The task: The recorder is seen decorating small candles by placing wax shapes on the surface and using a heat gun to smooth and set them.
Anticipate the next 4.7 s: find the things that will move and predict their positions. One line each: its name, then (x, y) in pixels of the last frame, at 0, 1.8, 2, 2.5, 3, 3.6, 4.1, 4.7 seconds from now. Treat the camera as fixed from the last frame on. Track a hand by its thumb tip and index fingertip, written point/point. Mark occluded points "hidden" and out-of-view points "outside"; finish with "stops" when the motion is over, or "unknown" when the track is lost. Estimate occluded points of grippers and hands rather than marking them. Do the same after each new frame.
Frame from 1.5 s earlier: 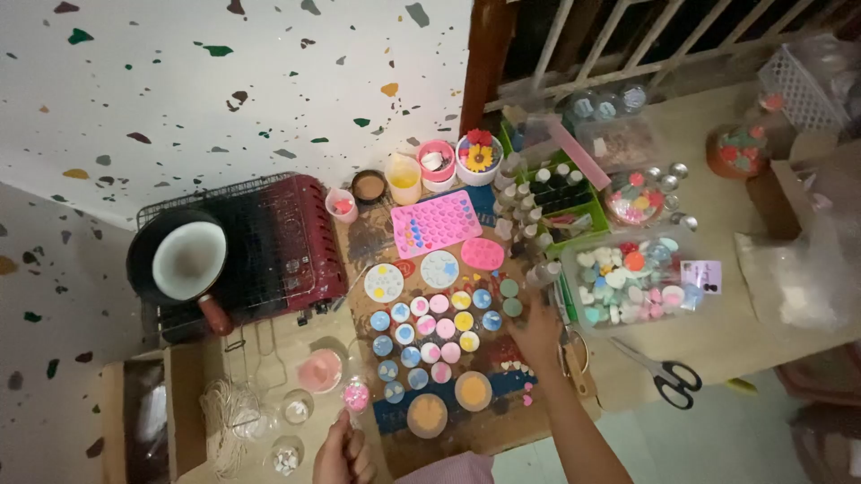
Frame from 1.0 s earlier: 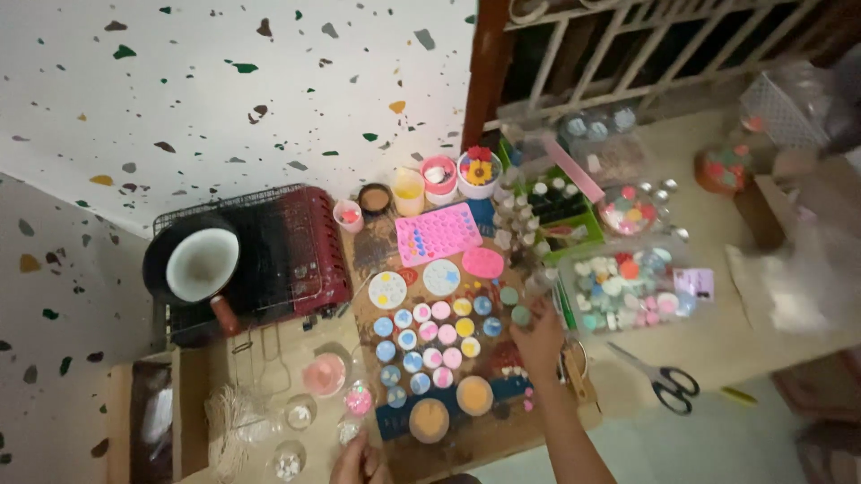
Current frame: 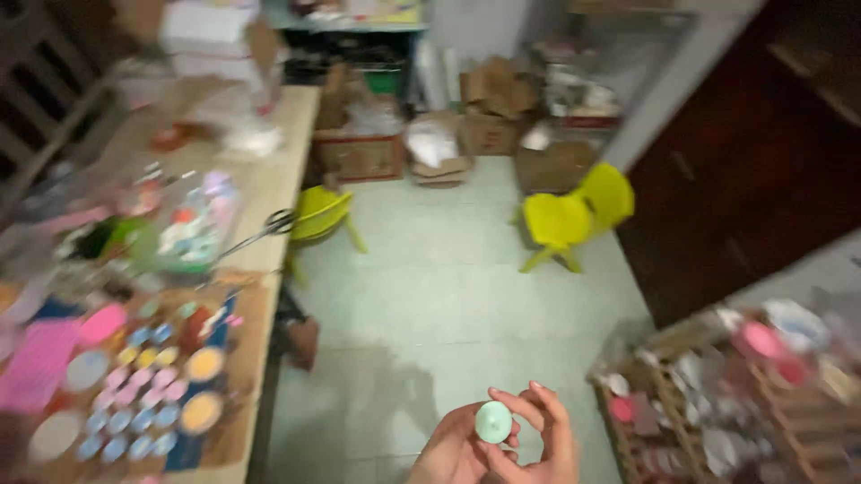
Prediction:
green tealight candle: (494, 421) (718, 445) (718, 437) (712, 424) (702, 420) (697, 419) stops
left hand: (473, 412)/(505, 414) (711, 423)/(737, 443) (701, 416)/(739, 432) (691, 402)/(728, 422) (682, 391)/(734, 439) (677, 397)/(725, 435) (672, 393)/(721, 428) (670, 390)/(725, 428)
right hand: (485, 442)/(531, 386) outside outside outside outside outside outside outside

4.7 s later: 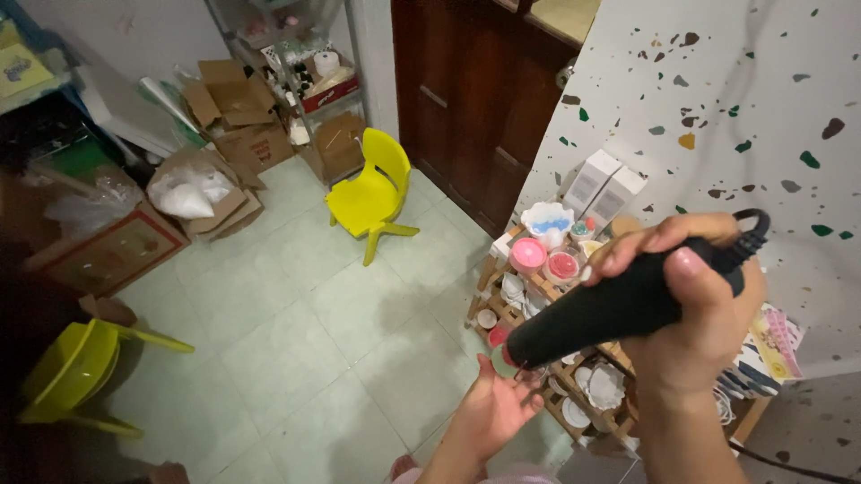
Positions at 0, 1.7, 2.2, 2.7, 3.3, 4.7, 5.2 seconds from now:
green tealight candle: (503, 360) (439, 396) outside outside outside outside outside
left hand: (474, 352)/(525, 350) (406, 402)/(451, 373) outside outside outside outside outside

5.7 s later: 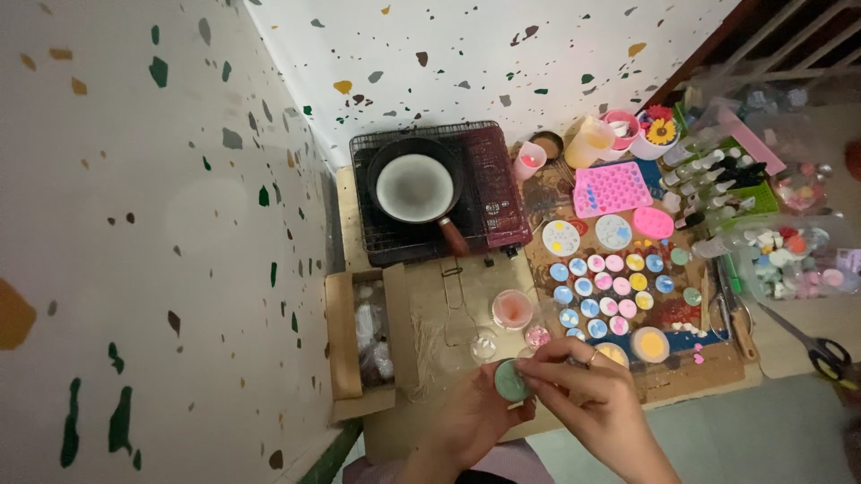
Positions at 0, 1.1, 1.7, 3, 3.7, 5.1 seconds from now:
green tealight candle: (511, 380) (503, 374) (451, 345) (487, 348) (499, 345) (518, 361)
small white wax petal: (518, 371) (510, 368) (455, 340) (482, 343) (494, 338) (513, 359)
left hand: (486, 366)/(523, 366) (476, 361)/(505, 356) (422, 335)/(464, 335) (475, 357)/(483, 323) (480, 350)/(492, 321) (513, 381)/(506, 340)
right hand: (533, 389)/(516, 369) (569, 355)/(568, 335) (486, 346)/(487, 340) (485, 371)/(482, 340) (515, 391)/(511, 377) (529, 387)/(532, 379)

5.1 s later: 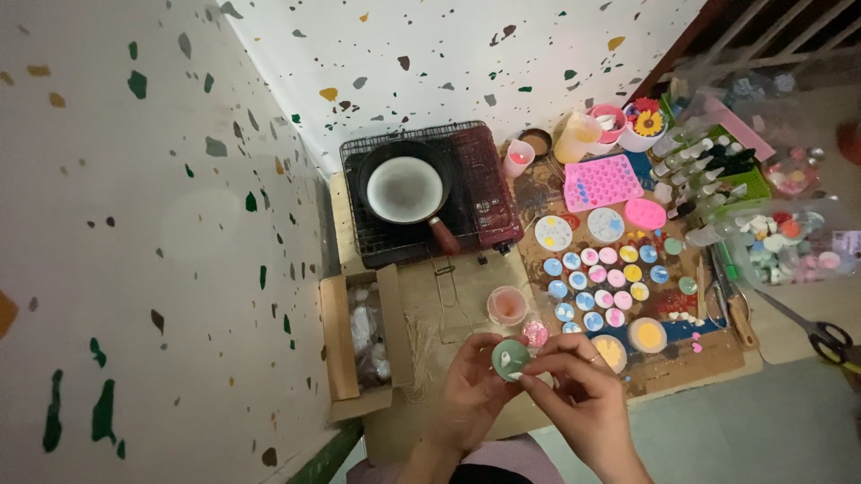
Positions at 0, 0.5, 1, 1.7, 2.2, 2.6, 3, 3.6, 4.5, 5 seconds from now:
green tealight candle: (510, 359) (514, 361) (513, 362) (482, 354) (490, 359) (500, 363) (510, 368) (527, 382) (531, 388) (518, 372)
small white wax petal: (504, 358) (510, 359) (509, 362) (475, 354) (483, 361) (494, 365) (505, 369) (522, 380) (525, 385) (510, 370)
small white wax petal: (515, 375) (519, 372) (518, 373) (491, 365) (500, 369) (511, 373) (519, 380) (535, 396) (538, 402) (525, 384)
left hand: (505, 379)/(498, 339) (509, 381)/(504, 343) (509, 383)/(503, 345) (470, 362)/(471, 331) (472, 364)/(486, 335) (483, 367)/(496, 338) (494, 372)/(509, 343) (510, 381)/(531, 358) (512, 385)/(528, 363) (494, 365)/(516, 343)
right hand: (521, 385)/(524, 377) (520, 387)/(520, 378) (520, 389)/(518, 380) (557, 372)/(555, 365) (528, 367)/(530, 363) (532, 367)/(537, 363) (550, 361)/(549, 350) (543, 376)/(532, 367) (537, 376)/(535, 373) (562, 345)/(559, 334)

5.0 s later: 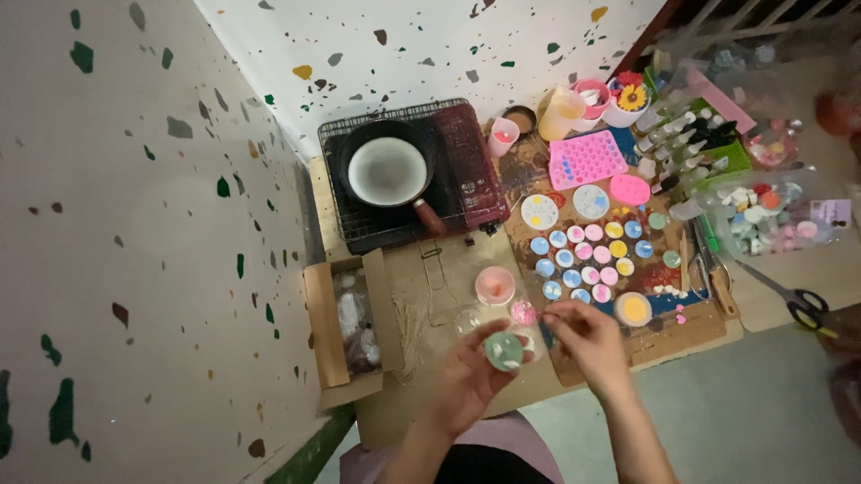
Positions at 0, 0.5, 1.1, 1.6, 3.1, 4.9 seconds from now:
green tealight candle: (504, 351) (495, 349) (499, 348) (520, 355) outside outside
small white wax petal: (511, 363) (503, 361) (507, 360) (528, 368) hidden hidden
left hand: (480, 345)/(502, 322) (477, 344)/(495, 324) (479, 345)/(498, 322) (501, 355)/(518, 330) outside outside
right hand: (547, 322)/(544, 311) (528, 347)/(527, 340) (528, 348)/(527, 334) (551, 370)/(573, 331) outside unknown

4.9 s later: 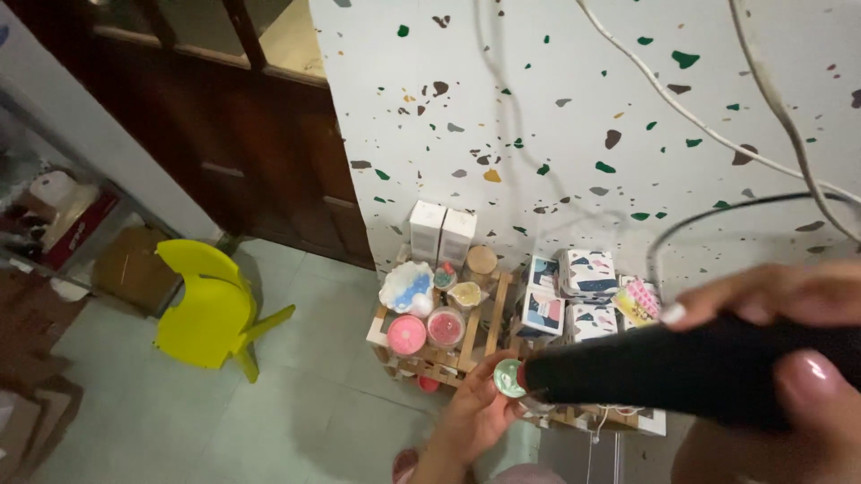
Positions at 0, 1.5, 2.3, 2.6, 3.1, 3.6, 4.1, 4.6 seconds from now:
green tealight candle: (510, 378) (505, 382) (518, 390) (522, 388) (525, 384) (526, 383) (511, 383) (481, 376)
black heat gun with red nozzle: (700, 370) (691, 337) (724, 369) (735, 420) (721, 402) (722, 401) (738, 351) (657, 325)
left hand: (495, 386)/(511, 351) (490, 391)/(505, 356) (498, 394)/(516, 361) (505, 396)/(516, 359) (509, 399)/(520, 359) (512, 398)/(521, 357) (495, 393)/(507, 357) (467, 378)/(478, 347)
right hand: (809, 372)/(801, 302) (745, 308)/(754, 272) (788, 336)/(785, 319) (840, 344)/(782, 320) (837, 420)/(811, 346) (815, 417)/(819, 358) (830, 348)/(817, 316) (668, 367)/(666, 374)

